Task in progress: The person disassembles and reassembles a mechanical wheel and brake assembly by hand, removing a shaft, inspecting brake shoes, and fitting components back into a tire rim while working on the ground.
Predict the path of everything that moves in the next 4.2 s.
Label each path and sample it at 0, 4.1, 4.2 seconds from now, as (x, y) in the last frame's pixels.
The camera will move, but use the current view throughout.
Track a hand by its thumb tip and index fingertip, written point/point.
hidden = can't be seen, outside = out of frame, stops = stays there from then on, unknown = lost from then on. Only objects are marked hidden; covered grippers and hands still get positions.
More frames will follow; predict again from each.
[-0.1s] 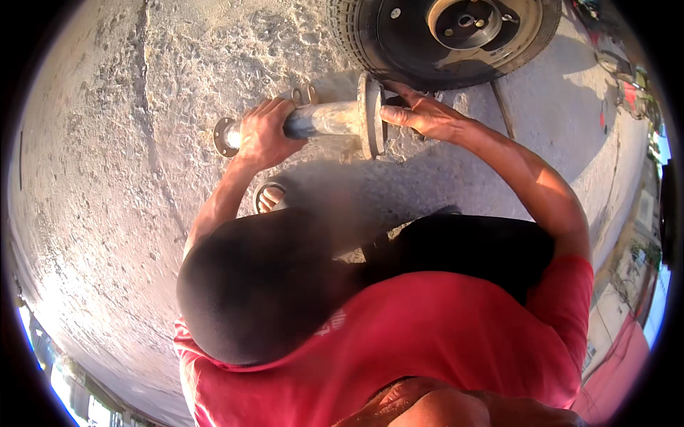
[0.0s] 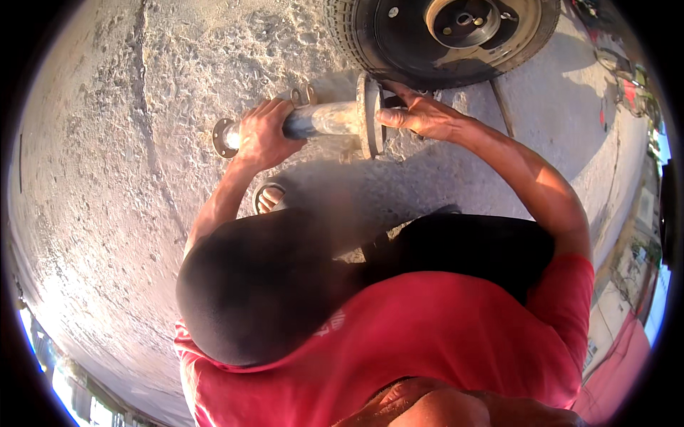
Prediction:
metal axle housing with drum brake assembly: (326, 120) (255, 37) (257, 34)
left hand: (299, 138)/(291, 110) (261, 108)/(236, 71) (257, 108)/(219, 64)
right hand: (375, 119)/(377, 77) outside/(260, 10) outside/(266, 9)

